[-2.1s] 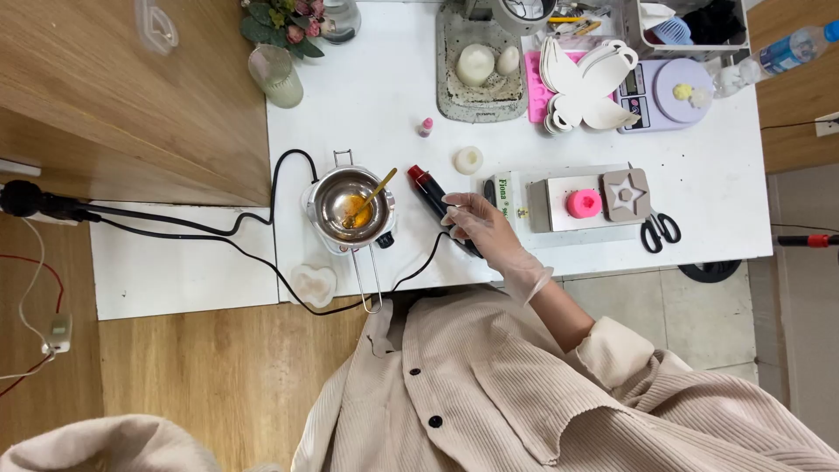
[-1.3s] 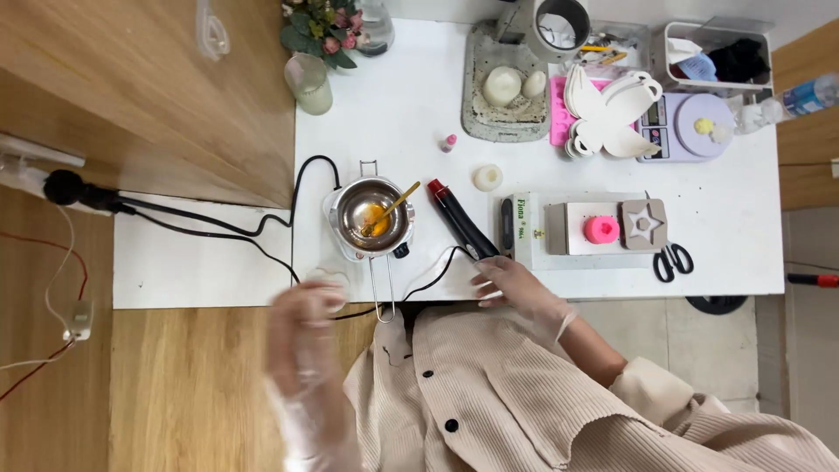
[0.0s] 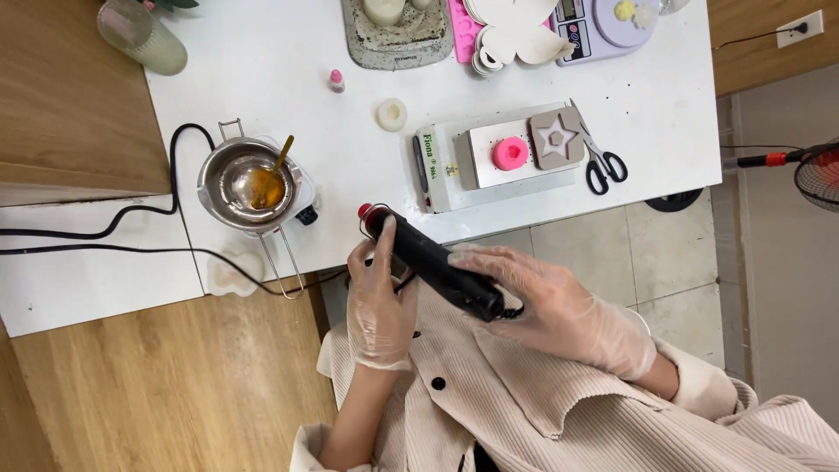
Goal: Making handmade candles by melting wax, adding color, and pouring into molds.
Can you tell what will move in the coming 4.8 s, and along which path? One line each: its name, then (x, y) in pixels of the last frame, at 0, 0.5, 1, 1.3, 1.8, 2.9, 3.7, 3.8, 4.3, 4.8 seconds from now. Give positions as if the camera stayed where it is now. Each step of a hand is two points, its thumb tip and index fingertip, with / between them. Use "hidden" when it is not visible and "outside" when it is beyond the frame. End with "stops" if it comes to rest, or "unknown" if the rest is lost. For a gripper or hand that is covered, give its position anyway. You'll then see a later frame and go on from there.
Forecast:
black heat gun with red nozzle: (431, 264) (432, 270) (466, 237) (467, 159) (576, 160) (613, 120) (588, 131) (587, 132) (585, 135) (596, 134)
left hand: (413, 283)/(391, 223) (426, 290)/(428, 247) (431, 291)/(416, 266) (393, 320)/(386, 296) (415, 314)/(407, 310) (394, 320)/(380, 319) (410, 321)/(378, 316) (412, 318)/(376, 312) (395, 314)/(370, 320) (383, 304)/(375, 313)
right hand: (479, 322)/(460, 258) (494, 281)/(461, 238) (445, 254)/(439, 212) (458, 200)/(459, 123) (525, 202)/(557, 134) (689, 122)/(653, 92) (659, 140)/(639, 99) (655, 146)/(633, 104) (621, 155)/(618, 106) (648, 152)/(623, 100)

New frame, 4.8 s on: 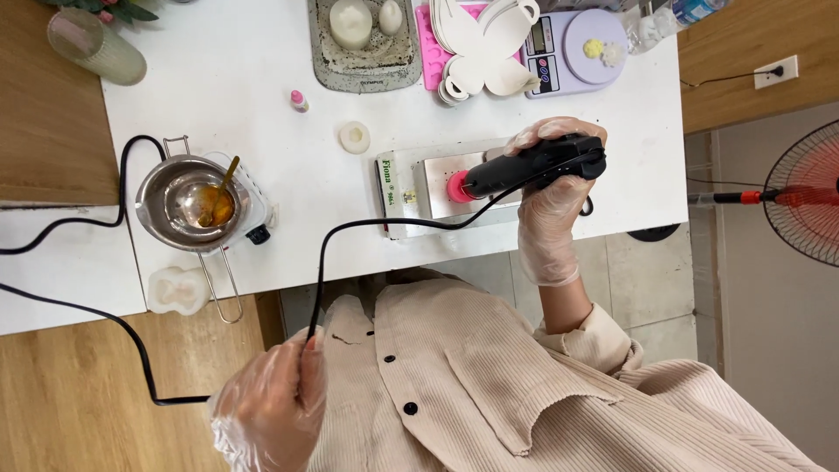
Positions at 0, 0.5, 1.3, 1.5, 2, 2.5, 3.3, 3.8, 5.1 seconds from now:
black heat gun with red nozzle: (530, 168) (552, 179) (529, 195) (522, 206) (519, 221) (522, 214) (515, 201) (513, 199) (500, 209)
left hand: (312, 337)/(305, 346) (283, 326)/(277, 338) (280, 343)/(272, 335) (279, 339)/(270, 340) (286, 353)/(278, 351) (283, 362)/(275, 361) (281, 361)/(271, 355) (282, 359)/(271, 354) (270, 369)/(263, 361)
right hand: (571, 191)/(557, 134) (582, 198)/(561, 135) (589, 199)/(572, 135) (573, 202)/(562, 142) (573, 216)/(566, 148) (578, 198)/(572, 130) (566, 178)/(557, 117) (566, 173)/(558, 116) (540, 183)/(550, 116)

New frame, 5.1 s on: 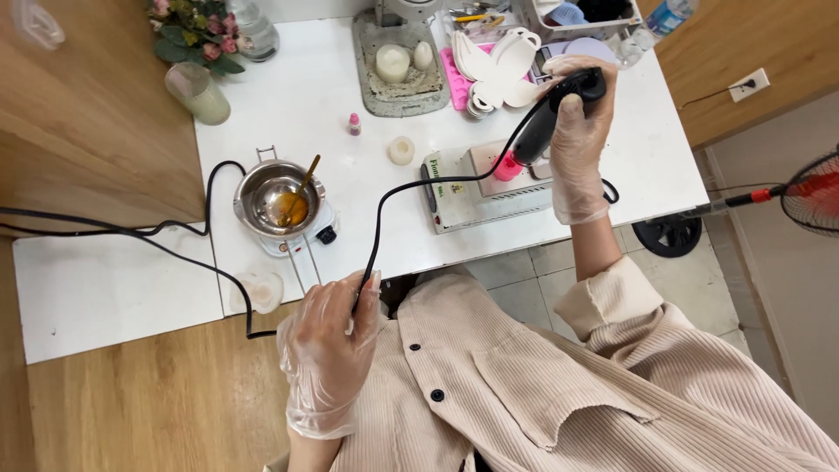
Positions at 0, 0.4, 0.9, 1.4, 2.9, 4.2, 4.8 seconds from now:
black heat gun with red nozzle: (551, 118) (466, 219) (394, 245) (384, 228) (381, 219) stops
steel melting pot with wire handle: (278, 199) (278, 199) (278, 199) (291, 207) (540, 138) (535, 149) (534, 143)
small gold stirring spoon: (303, 184) (303, 184) (303, 184) (303, 184) (515, 142) (515, 138) (517, 134)
left hand: (374, 279)/(366, 278) (336, 356)/(339, 384) (318, 343)/(314, 342) (329, 266)/(346, 284) (497, 246)/(500, 277) stops
right hand: (575, 103)/(570, 70) (442, 280)/(411, 261) (412, 289)/(395, 306) (408, 264)/(383, 282) (511, 127)/(498, 135) (516, 123)/(505, 127) (518, 120)/(507, 125)

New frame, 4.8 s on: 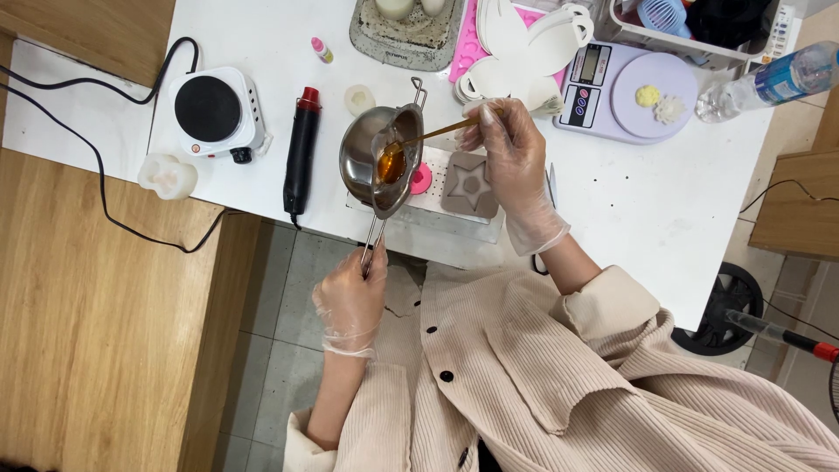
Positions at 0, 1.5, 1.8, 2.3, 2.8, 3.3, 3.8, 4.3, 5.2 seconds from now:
small gold stirring spoon: (435, 132) (444, 131) (445, 130) (448, 129) stops
left hand: (380, 246)/(371, 272) (381, 246)/(371, 267) (379, 246)/(369, 265) (378, 247)/(367, 261) (378, 244)/(367, 264) (377, 241)/(367, 256) stops

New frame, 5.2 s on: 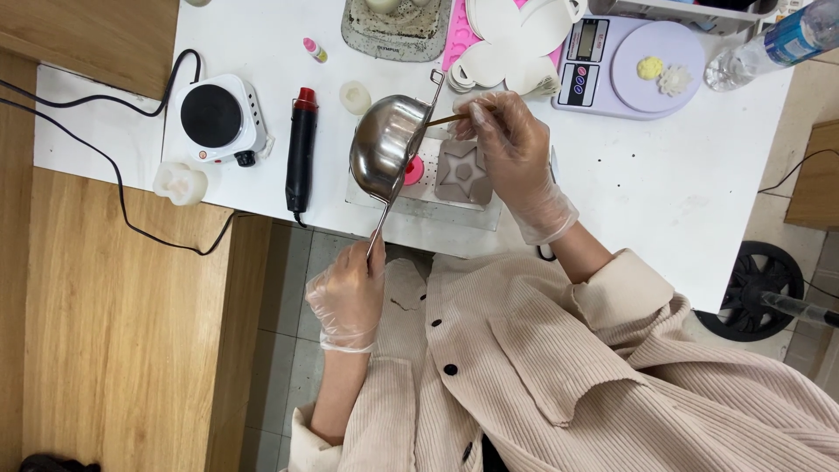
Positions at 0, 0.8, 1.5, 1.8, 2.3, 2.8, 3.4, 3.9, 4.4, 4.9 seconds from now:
small gold stirring spoon: (444, 121) (448, 120) (446, 122) (443, 120) (434, 131) (442, 129) (446, 139) (446, 144) (446, 154) (428, 126)
left hand: (375, 237)/(365, 254) (372, 238)/(362, 253) (367, 238)/(355, 257) (367, 239)/(355, 257) (362, 240)/(349, 257) (360, 236)/(347, 255) (363, 236)/(349, 254) (364, 237)/(349, 256) (362, 235)/(349, 255) (375, 236)/(359, 246)
right hand: (475, 112)/(467, 110) (472, 114)/(465, 108) (471, 117)/(462, 110) (457, 123)/(458, 109) (470, 137)/(462, 122) (474, 137)/(466, 124) (488, 147)/(478, 132) (488, 147)/(480, 134) (487, 152)/(480, 139) (460, 135)/(451, 120)

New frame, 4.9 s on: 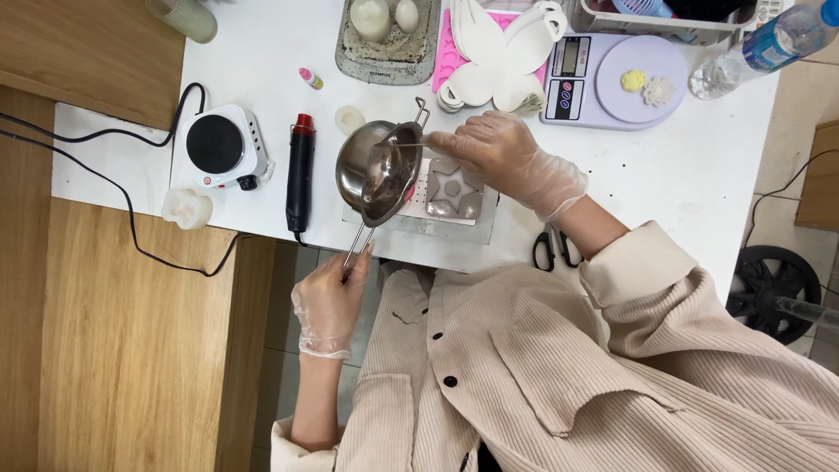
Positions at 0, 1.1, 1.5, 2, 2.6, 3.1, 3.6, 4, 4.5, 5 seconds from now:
steel melting pot with wire handle: (379, 170) (380, 163) (381, 161) (382, 167) (380, 167) (374, 164) (371, 166) (369, 167) (356, 162) (321, 185)
small gold stirring spoon: (409, 144) (430, 167) (429, 170) (433, 165) (434, 176) (438, 171) (433, 174) (433, 177) (431, 173) (426, 189)
left hand: (367, 252)/(353, 262) (357, 245)/(339, 269) (357, 243)/(340, 266) (359, 247)/(343, 269) (357, 246)/(340, 273) (355, 246)/(340, 267) (354, 248)/(339, 268) (354, 248)/(340, 266) (350, 250)/(336, 270) (345, 266)/(345, 292)
right hand: (440, 151)/(430, 138) (465, 167)/(458, 155) (466, 168)/(459, 157) (472, 167)/(464, 155) (478, 175)/(469, 163) (480, 178)/(472, 167) (481, 176)/(466, 165) (484, 177)/(462, 168) (477, 180)/(469, 169) (467, 195)/(460, 185)

